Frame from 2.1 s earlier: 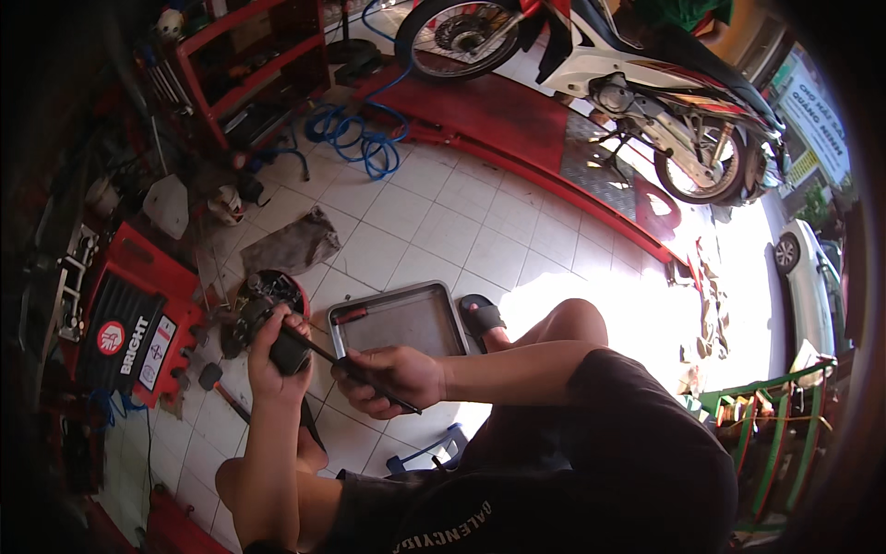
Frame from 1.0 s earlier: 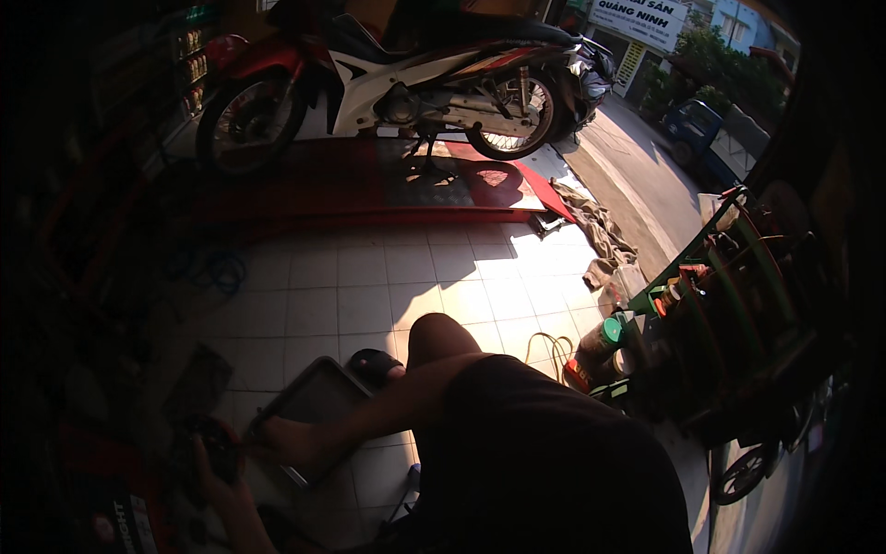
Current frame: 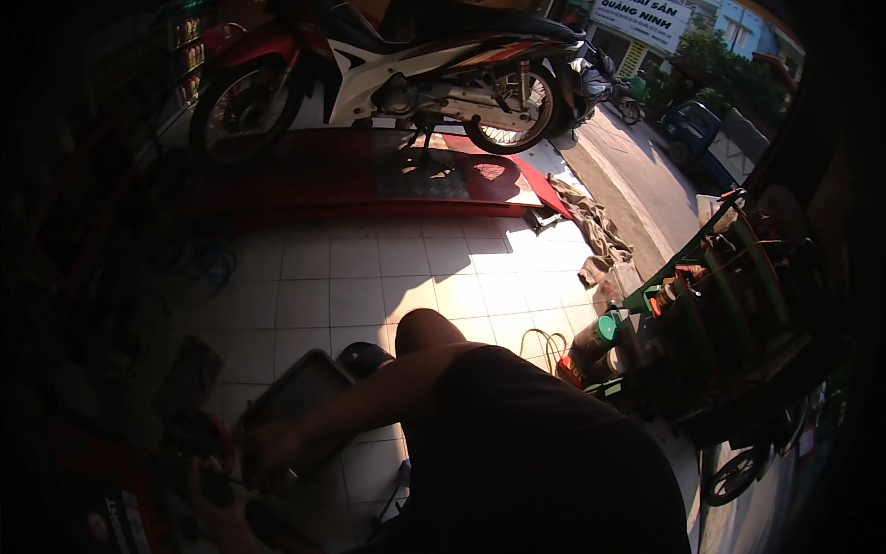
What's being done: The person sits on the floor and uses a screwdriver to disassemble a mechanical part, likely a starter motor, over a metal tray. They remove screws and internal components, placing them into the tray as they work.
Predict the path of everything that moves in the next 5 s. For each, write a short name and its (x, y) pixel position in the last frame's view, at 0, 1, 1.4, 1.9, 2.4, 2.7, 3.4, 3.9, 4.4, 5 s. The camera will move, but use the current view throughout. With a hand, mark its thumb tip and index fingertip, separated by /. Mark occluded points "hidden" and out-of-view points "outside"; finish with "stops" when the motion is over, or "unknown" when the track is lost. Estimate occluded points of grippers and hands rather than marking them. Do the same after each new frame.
black cylindrical starter motor: (215, 483) (203, 490) (200, 486) (192, 485) (189, 484) (190, 483) (189, 485) (189, 487) (192, 488) (194, 493)
long black screwdriver: (260, 470) (268, 493) (274, 489) (262, 484) (259, 484) (262, 482) (259, 480) (264, 487) (266, 491) (265, 496)
left hand: (194, 469)/(197, 462) (198, 470)/(184, 455) (194, 468)/(183, 459) (185, 468)/(178, 458) (178, 465)/(167, 457) (179, 462)/(169, 455) (177, 466)/(167, 458) (177, 470)/(173, 463) stops
right hand: (258, 489)/(256, 484) (288, 506)/(283, 503) (290, 510)/(294, 489) (291, 503)/(286, 491) (286, 498)/(281, 489) (288, 497)/(282, 481) (280, 492)/(281, 486) (292, 502)/(289, 487) (287, 498)/(279, 498) (292, 504)/(282, 506)

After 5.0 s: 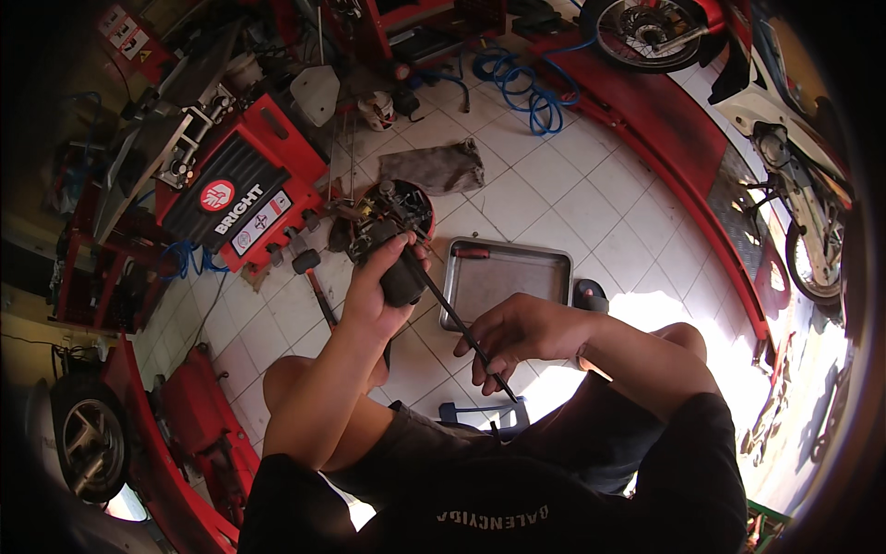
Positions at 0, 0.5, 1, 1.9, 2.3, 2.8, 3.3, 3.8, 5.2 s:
black cylindrical starter motor: (392, 265) (388, 268) (392, 270) (395, 274) (422, 294) (455, 314) (433, 292) (431, 287) (418, 261)
long black screwdriver: (468, 337) (466, 341) (467, 343) (476, 323) (476, 269) (489, 273) (502, 256) (502, 308) (478, 318)
left hand: (395, 242)/(399, 230) (389, 246)/(394, 233) (396, 248)/(398, 232) (398, 251)/(395, 229) (426, 274)/(432, 254) (450, 294)/(468, 281) (437, 254)/(440, 260) (449, 249)/(445, 259) (375, 238)/(419, 228)
right hand: (488, 369)/(467, 356) (482, 369)/(467, 360) (481, 370)/(466, 358) (494, 355)/(487, 345) (484, 306)/(477, 282) (473, 307)/(481, 283) (488, 280)/(485, 276) (489, 317)/(498, 322) (482, 323)/(465, 328)

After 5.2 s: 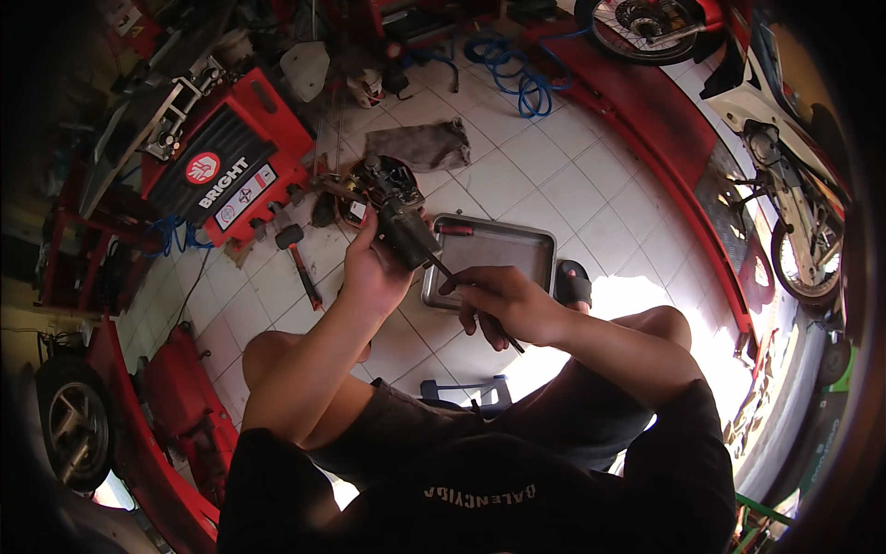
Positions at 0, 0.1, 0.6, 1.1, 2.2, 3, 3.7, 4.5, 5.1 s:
black cylindrical starter motor: (403, 230) (406, 230) (403, 229) (404, 229) (401, 290) (430, 349) (429, 343) (415, 373) (439, 346)
long black screwdriver: (462, 287) (459, 277) (459, 272) (459, 268) (575, 284) (655, 382) (681, 468) (676, 418) (516, 340)
left hand: (361, 205)/(406, 197) (366, 207)/(407, 200) (366, 207)/(402, 197) (367, 208)/(406, 201) (364, 279)/(412, 265) (392, 332)/(432, 322) (396, 325)/(432, 320) (394, 359)/(419, 349) (424, 331)/(446, 322)
right hand: (466, 292)/(450, 297) (468, 284)/(451, 290) (469, 280)/(451, 283) (465, 274)/(450, 277) (590, 294)/(560, 279) (663, 392)/(643, 375) (687, 481)/(667, 458) (679, 433)/(663, 410) (523, 337)/(505, 333)

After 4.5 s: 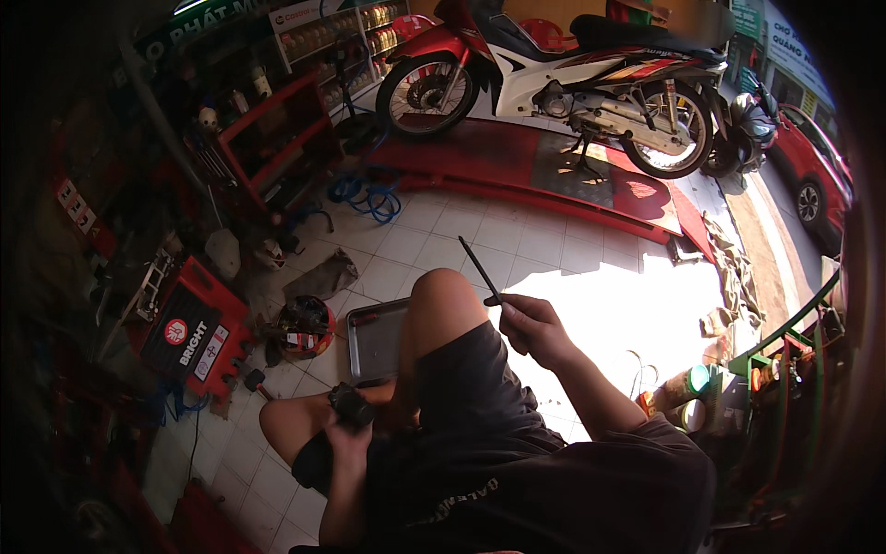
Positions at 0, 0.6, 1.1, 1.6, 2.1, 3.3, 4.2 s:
black cylindrical starter motor: (350, 407) (366, 388) (379, 366) (374, 374) (381, 371) (361, 374) (364, 373)
long black screwdriver: (498, 299) (402, 349) (409, 369) (400, 381) (405, 379) (385, 376) (391, 382)
left hand: (330, 401)/(344, 388) (350, 382)/(363, 370) (355, 356)/(374, 350) (351, 361)/(371, 358) (359, 357)/(379, 357) (353, 359)/(356, 360) (339, 365)/(356, 361)
right hand: (507, 305)/(486, 304) (404, 343)/(394, 349) (405, 366)/(404, 371) (400, 380)/(399, 385) (403, 379)/(403, 386) (383, 381)/(386, 377) (387, 385)/(395, 390)

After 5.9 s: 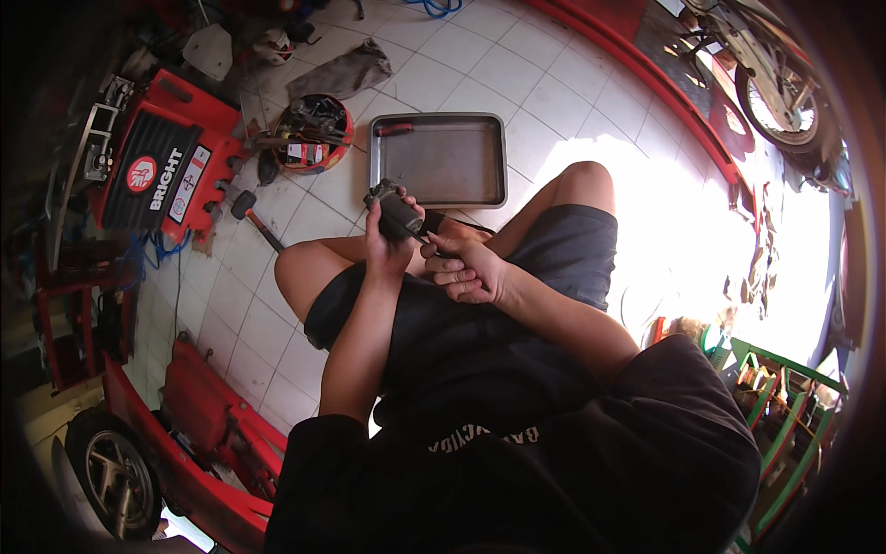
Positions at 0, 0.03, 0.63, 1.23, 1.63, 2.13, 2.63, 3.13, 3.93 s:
black cylindrical starter motor: (395, 212) (394, 212) (395, 208) (392, 212) (391, 228) (421, 229) (446, 230) (444, 238) (404, 226)
long black screwdriver: (439, 251) (439, 250) (434, 248) (431, 228) (437, 237) (460, 219) hidden hidden (460, 257)
left hand: (373, 200)/(400, 189) (371, 200)/(399, 188) (365, 198)/(398, 187) (363, 199)/(384, 195) (367, 210)/(384, 209) (398, 217)/(419, 209) (422, 205)/(457, 207) (429, 218)/(459, 219) (389, 209)/(394, 201)
right hand: (435, 236)/(434, 250) (434, 237)/(434, 251) (427, 235)/(420, 254) (433, 236)/(442, 233) (430, 233)/(404, 234) (492, 222)/(444, 205) (571, 290)/(507, 293) (524, 342)/(491, 328) (466, 268)/(448, 262)

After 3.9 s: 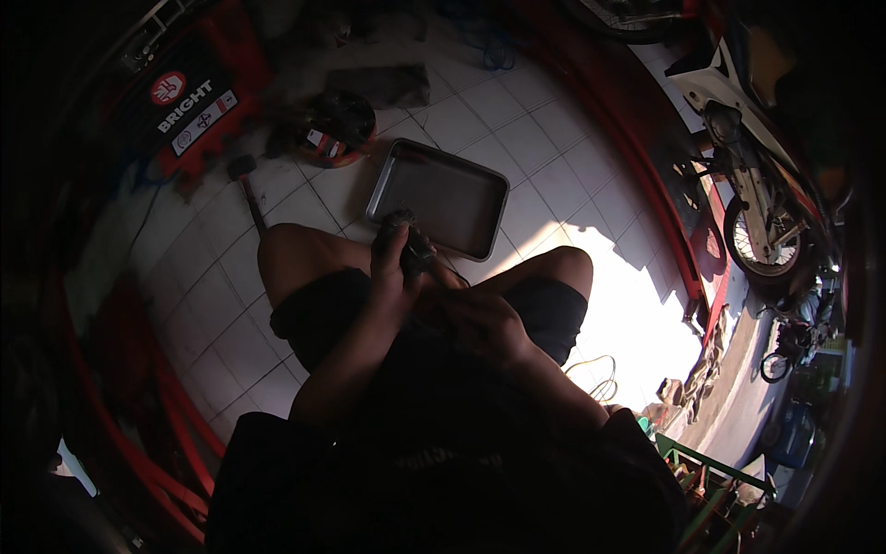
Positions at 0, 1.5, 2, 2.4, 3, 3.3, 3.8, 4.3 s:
black cylindrical starter motor: (408, 248) (401, 241) (402, 237) (398, 237) (406, 239) (411, 235) (414, 232) (431, 238)
long black screwdriver: (457, 294) (452, 295) (453, 289) (460, 273) (474, 258) (467, 259) (480, 249) (479, 215)
left hand: (402, 227)/(407, 222) (395, 228)/(401, 216) (416, 232)/(400, 209) (402, 230)/(383, 214) (390, 235)/(385, 225) (395, 232)/(389, 220) (408, 230)/(386, 221) (448, 239)/(425, 218)
right hand: (460, 305)/(444, 294) (469, 297)/(445, 303) (460, 302)/(454, 315) (471, 289)/(468, 293) (474, 269)/(477, 262) (466, 260)/(471, 275) (486, 263)/(487, 261) (491, 223)/(496, 223)

